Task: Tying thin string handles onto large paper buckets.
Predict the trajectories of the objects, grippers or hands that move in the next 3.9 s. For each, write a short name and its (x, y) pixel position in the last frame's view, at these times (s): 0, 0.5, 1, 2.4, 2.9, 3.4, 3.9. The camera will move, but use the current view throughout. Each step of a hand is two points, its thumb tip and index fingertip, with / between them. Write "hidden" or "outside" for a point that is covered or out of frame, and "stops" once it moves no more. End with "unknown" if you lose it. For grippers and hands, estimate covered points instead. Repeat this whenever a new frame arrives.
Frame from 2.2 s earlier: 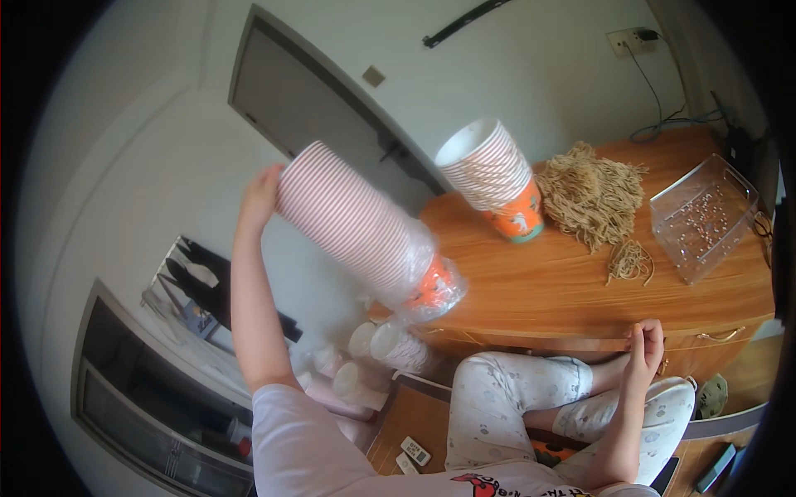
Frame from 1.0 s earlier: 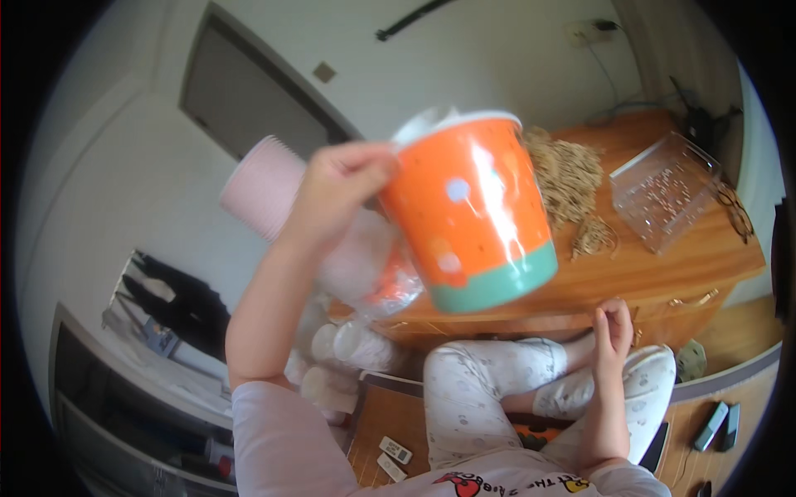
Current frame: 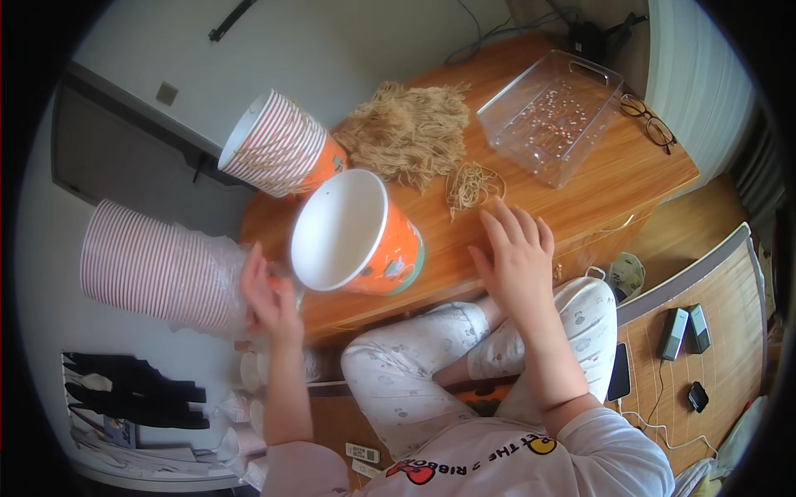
thin tan string: hidden (489, 216) (511, 252) hidden hidden hidden hidden
left hand: (291, 280)/(255, 252) (509, 285)/(508, 244) (517, 238)/(505, 211) outside outside outside (329, 459)/(415, 407)
right hand: (480, 248)/(492, 216) (505, 272)/(500, 254) (602, 404)/(584, 395) (705, 424)/(725, 409) (704, 419)/(728, 398) (688, 446)/(715, 430) (546, 460)/(575, 452)

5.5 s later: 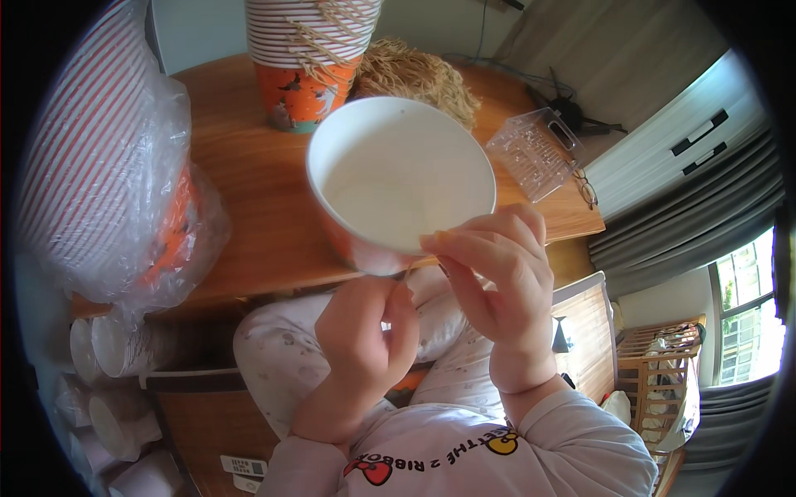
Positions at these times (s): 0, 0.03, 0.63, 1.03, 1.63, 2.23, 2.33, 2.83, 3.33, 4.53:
thin tan string: (417, 262) (416, 263) (406, 257) (426, 239) (411, 268) (416, 270) (414, 269) (412, 270) (407, 270) (396, 258)
left hand: (401, 291)/(398, 298) (401, 290)/(398, 297) (407, 266)/(405, 264) (405, 275)/(387, 265) (413, 293)/(418, 290) (414, 289)/(409, 280) (411, 286)/(408, 277) (406, 285)/(406, 277) (409, 304)/(408, 286) (383, 291)/(373, 280)
right hand: (444, 262)/(439, 234) (443, 263)/(437, 236) (429, 268)/(413, 231) (447, 267)/(455, 216) (409, 333)/(438, 288) (412, 337)/(428, 323) (412, 329)/(431, 315) (411, 306)/(433, 291) (416, 307)/(421, 294) (394, 279)/(394, 261)

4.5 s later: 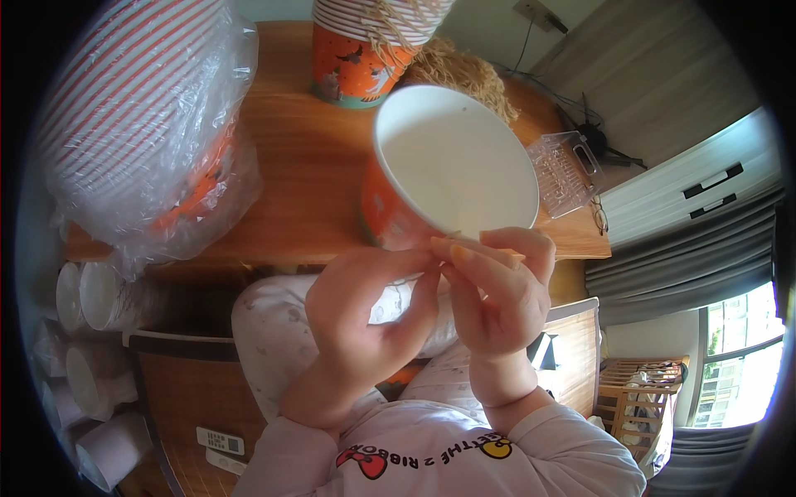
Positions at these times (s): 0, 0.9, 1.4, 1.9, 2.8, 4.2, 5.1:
orange paper bucket: (448, 171) (449, 171) (450, 174) (453, 174) (448, 172) (455, 176) (475, 199)
thin tan string: (448, 244) (448, 248) (450, 251) (458, 256) (457, 254) (451, 261) (490, 316)
left hand: (424, 275)/(422, 262) (424, 285)/(422, 270) (430, 289)/(428, 271) (431, 282)/(436, 262) (444, 272)/(448, 261) (443, 293)/(435, 291) (473, 285)/(368, 168)
right hand: (439, 264)/(454, 244) (442, 268)/(482, 259) (461, 273)/(451, 257) (465, 278)/(477, 270) (452, 270)/(478, 254) (418, 326)/(420, 319) (513, 418)/(485, 395)

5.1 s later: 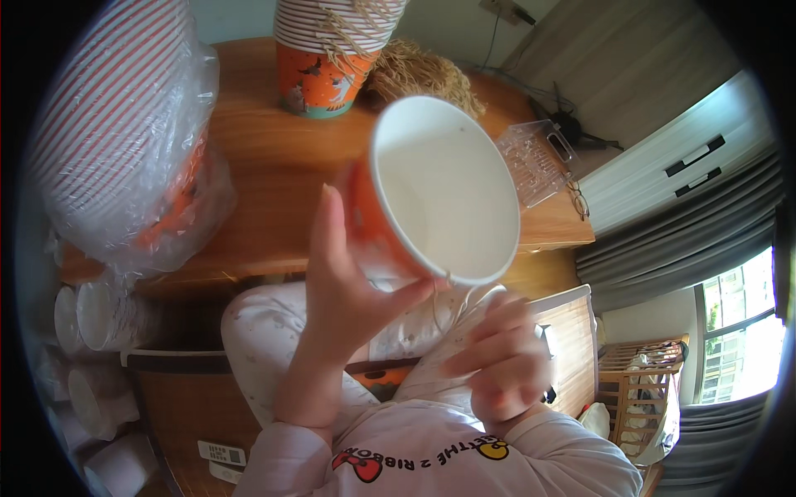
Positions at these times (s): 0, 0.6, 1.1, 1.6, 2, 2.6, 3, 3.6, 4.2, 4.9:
orange paper bucket: (434, 193) (458, 351) (478, 183) (447, 190) (427, 194) (407, 185) stops
thin tan string: (451, 304) (538, 324) (543, 214) (498, 210) (486, 220) (511, 231) (492, 198) (484, 186) (474, 170) (476, 169)
left hand: (441, 278)/(325, 173) (369, 397)/(377, 211) (430, 408)/(430, 347) (500, 335)/(508, 282) (461, 286)/(492, 289) (378, 293)/(416, 296) (441, 311)/(446, 314) (436, 324)/(440, 319) (371, 275)/(374, 282) (367, 258)/(368, 274)
right hand: (484, 405)/(456, 384) (570, 331)/(547, 325) (557, 275)/(536, 274) (510, 280)/(499, 271) (508, 293)/(500, 288) (517, 262)/(522, 264) (473, 331)/(513, 281) (455, 320)/(512, 295) (455, 315)/(506, 284) (445, 294)/(476, 278)

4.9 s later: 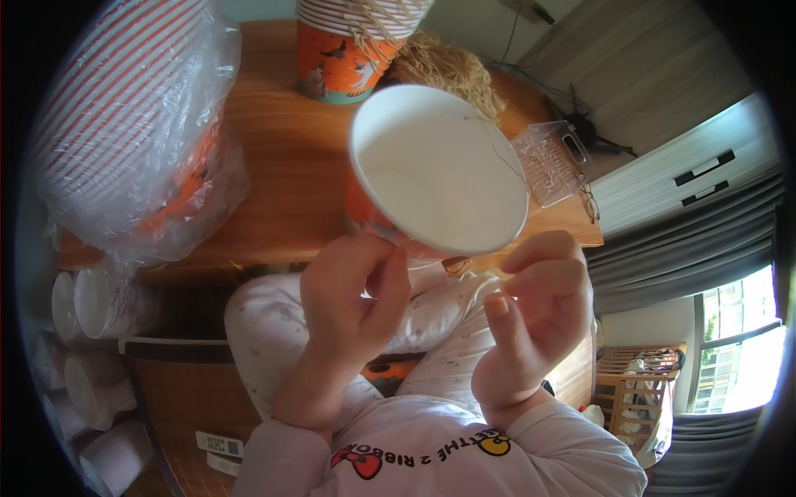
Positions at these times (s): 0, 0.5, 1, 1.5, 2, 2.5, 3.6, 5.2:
orange paper bucket: (433, 174) (434, 171) (436, 171) (437, 172) (436, 173) (433, 156) stops
thin tan string: (510, 168) (510, 166) (512, 165) (509, 160) (505, 152) (498, 135) (495, 134) (489, 135)
left hand: (389, 252)/(389, 270) (405, 252)/(410, 251) (404, 253)/(406, 248) (384, 259)/(410, 263) (392, 260)/(396, 256) (402, 250)/(399, 237) (414, 263)/(409, 249) (401, 260)/(395, 247)
right hand: (474, 294)/(508, 280) (429, 260)/(423, 228) (443, 256)/(436, 226) (414, 334)/(404, 307) (411, 317)/(412, 298) (405, 284)/(430, 240) (427, 280)/(457, 249) (429, 280)/(439, 255)

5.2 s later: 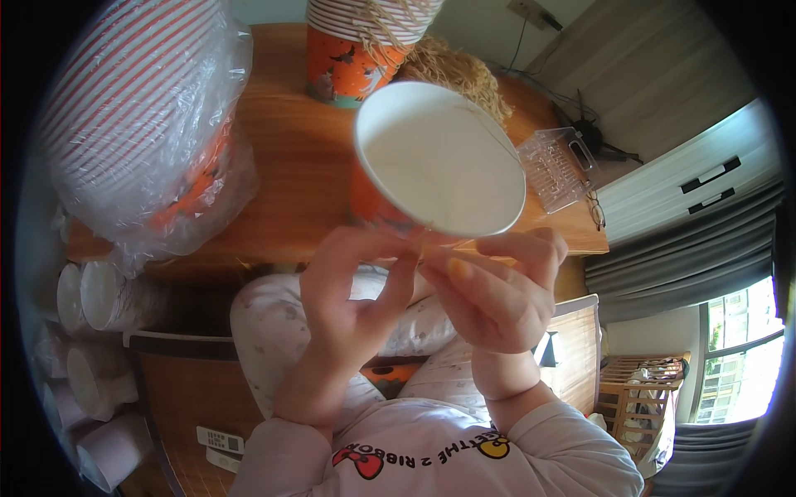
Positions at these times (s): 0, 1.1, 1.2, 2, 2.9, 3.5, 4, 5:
thin tan string: (493, 139) (495, 139) (494, 139) (498, 137) (496, 140) (510, 148) (507, 147) (520, 159)
left hand: (405, 261)/(400, 248) (404, 271)/(403, 251) (404, 270)/(403, 251) (404, 263)/(407, 253) (417, 267)/(419, 254) (418, 259)/(418, 249) (421, 281)/(415, 270) (414, 249)/(399, 219)
right hand: (432, 281)/(441, 256) (419, 258)/(451, 233) (420, 257)/(452, 234) (438, 260)/(459, 246) (431, 264)/(458, 251) (429, 272)/(451, 262) (433, 285)/(445, 266) (454, 284)/(471, 268)

